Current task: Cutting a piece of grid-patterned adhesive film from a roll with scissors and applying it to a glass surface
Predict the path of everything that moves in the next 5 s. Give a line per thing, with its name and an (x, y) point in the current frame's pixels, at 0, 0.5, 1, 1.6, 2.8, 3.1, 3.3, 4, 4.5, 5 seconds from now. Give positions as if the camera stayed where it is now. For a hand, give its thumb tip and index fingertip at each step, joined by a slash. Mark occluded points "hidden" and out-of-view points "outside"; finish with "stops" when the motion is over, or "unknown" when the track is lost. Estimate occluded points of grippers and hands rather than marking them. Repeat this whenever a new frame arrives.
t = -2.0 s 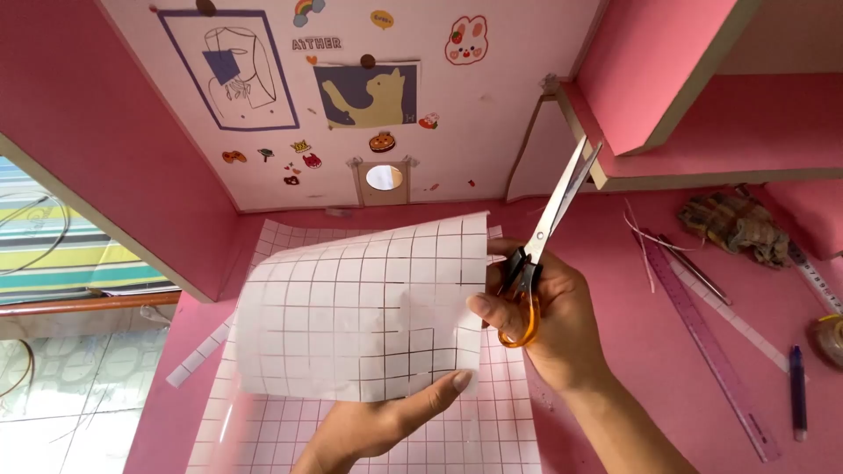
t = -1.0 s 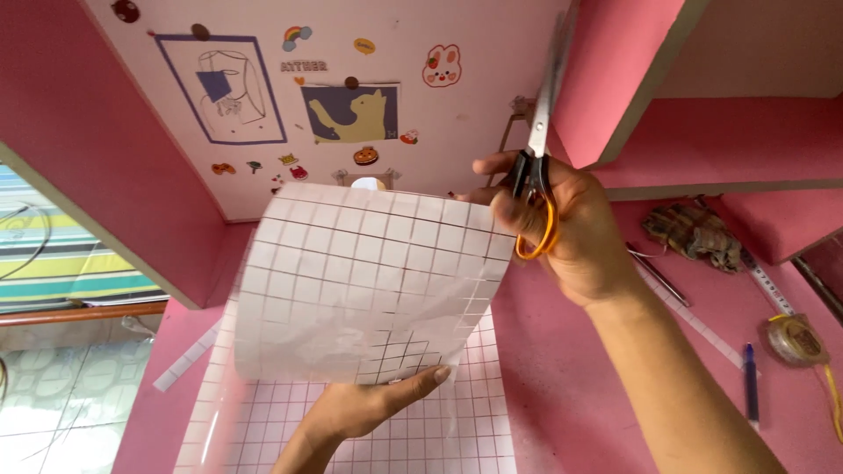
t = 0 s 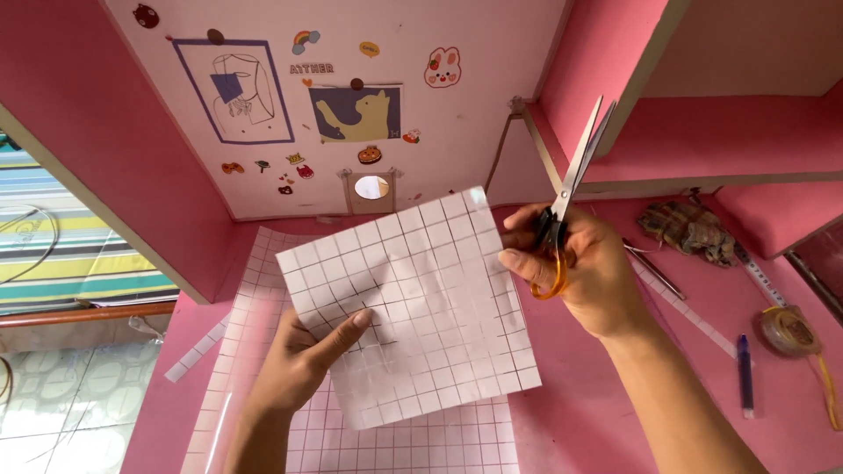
orange-handled scissors: (557, 211) (558, 214) (555, 151) (516, 171) (423, 309) stops
small square piece of grid film: (415, 305) (413, 313) (376, 216) (352, 181) (323, 208) stops
left hand: (364, 316)/(377, 292) (359, 306)/(360, 322) (392, 366)/(391, 382) (416, 272)/(428, 267) (396, 273)/(388, 279) (398, 275)/(400, 285) (398, 275)/(396, 289) (401, 277)/(397, 293) (397, 274)/(391, 291) (394, 275)/(390, 285)
right hand: (506, 259)/(512, 229) (502, 257)/(517, 228) (487, 180)/(510, 167) (481, 190)/(490, 186) (412, 335)/(393, 322) (414, 334)/(396, 329) (413, 336)/(405, 339) (414, 336)/(400, 332) (416, 337)/(396, 328) (409, 337)/(396, 333)

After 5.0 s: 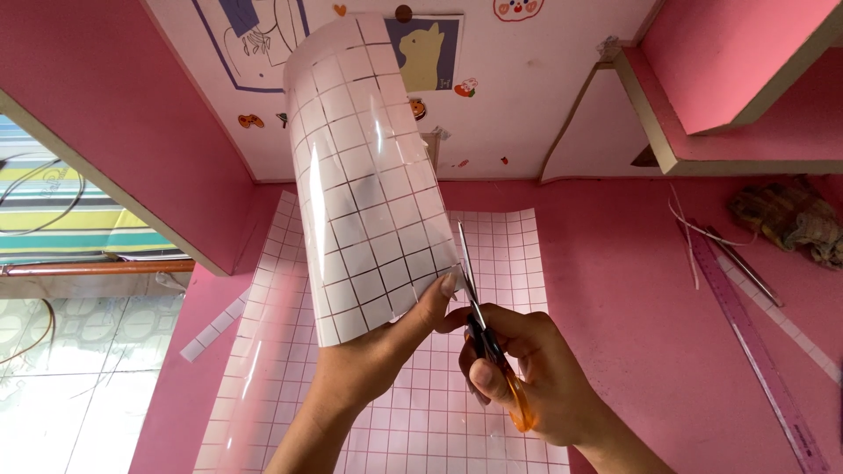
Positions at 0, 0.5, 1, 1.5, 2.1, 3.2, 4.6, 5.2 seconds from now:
left hand: (451, 281)/(443, 291) (449, 280)/(443, 288) (454, 281)/(446, 296) (455, 278)/(438, 311) (451, 275)/(428, 306) (451, 273)/(426, 308) (449, 274)/(420, 313) (447, 277)/(426, 305)

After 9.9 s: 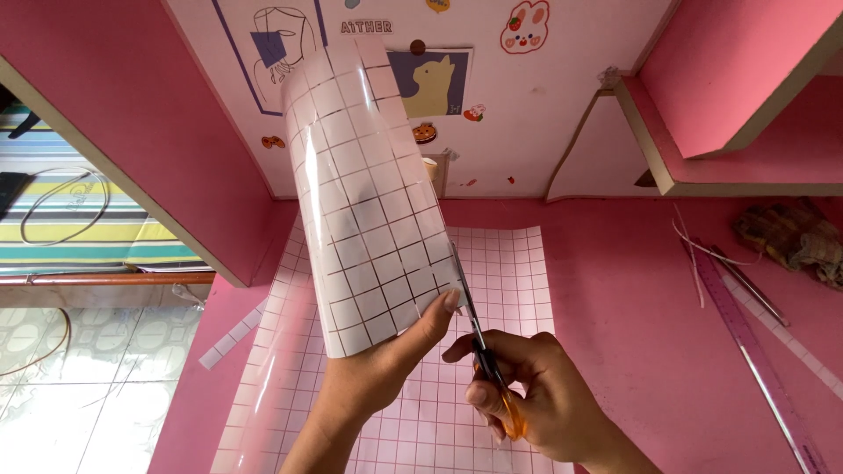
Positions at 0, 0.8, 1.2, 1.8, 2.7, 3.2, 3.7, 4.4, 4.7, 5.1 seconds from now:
small square piece of grid film: (364, 204) (363, 204) (365, 206) (375, 205) (378, 206) (377, 207) (384, 216) (399, 219) (403, 219) (407, 234)
left hand: (452, 292)/(429, 310) (451, 293)/(428, 315) (454, 295)/(427, 316) (466, 299)/(433, 331) (464, 299)/(427, 332) (465, 297)/(428, 331) (478, 326)/(464, 333) (485, 323)/(477, 318) (486, 319)/(476, 324) (455, 290)/(450, 308)
right hand: (463, 385)/(449, 367) (460, 384)/(450, 366) (463, 384)/(447, 366) (468, 387)/(449, 363) (466, 384)/(453, 367) (466, 385)/(453, 367) (475, 391)/(455, 366) (483, 394)/(461, 367) (480, 393)/(460, 364) (470, 388)/(456, 362)

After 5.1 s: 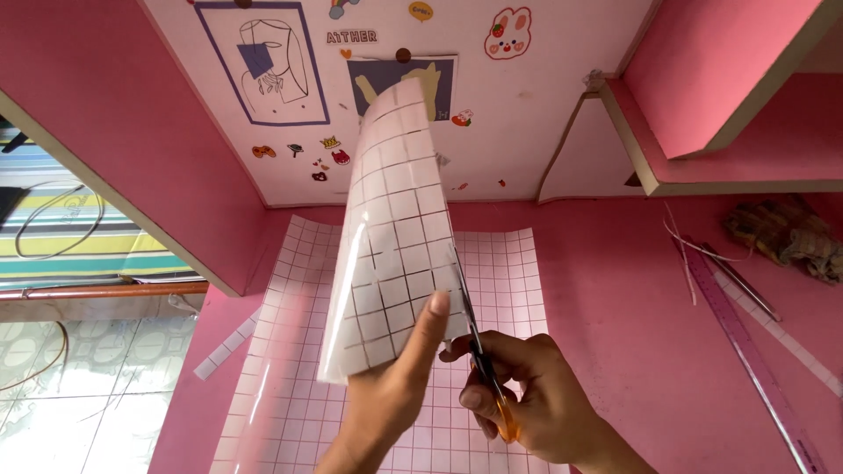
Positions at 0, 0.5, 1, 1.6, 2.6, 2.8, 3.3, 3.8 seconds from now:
left hand: (440, 294)/(436, 312) (460, 301)/(453, 343) (460, 301)/(452, 341) (459, 301)/(445, 348) stops
right hand: (458, 391)/(445, 366) (472, 398)/(448, 370) (470, 395)/(447, 371) (468, 396)/(457, 383) (467, 396)/(451, 378) (468, 397)/(445, 372) (467, 396)/(458, 384) (466, 398)/(450, 379)

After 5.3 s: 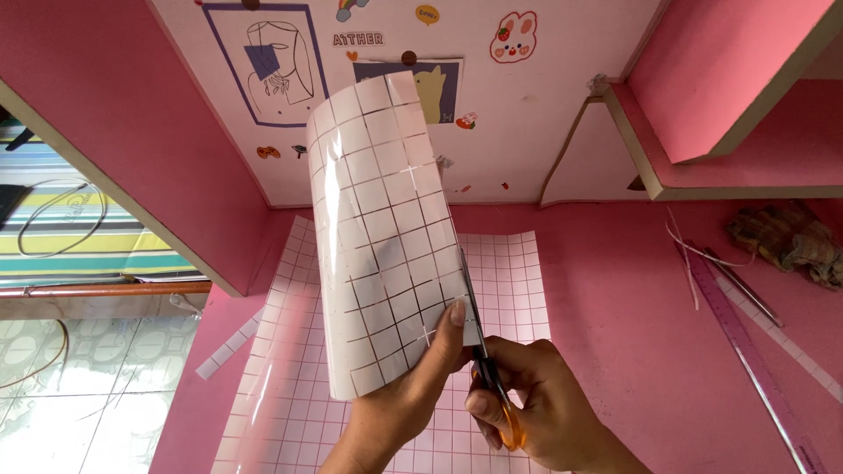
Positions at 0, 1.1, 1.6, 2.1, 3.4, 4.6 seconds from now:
orange-handled scissors: (482, 350) (489, 350) (492, 350) (492, 351) (492, 351) (499, 349)
small square piece of grid film: (383, 238) (395, 242) (399, 241) (402, 242) (395, 243) (406, 246)
left hand: (465, 307)/(446, 353) (474, 309)/(452, 349) (480, 313)/(451, 361) (482, 314)/(452, 364) (483, 317)/(447, 362) (493, 326)/(461, 373)
right hand: (468, 400)/(451, 380) (475, 400)/(472, 394) (477, 400)/(482, 398) stops

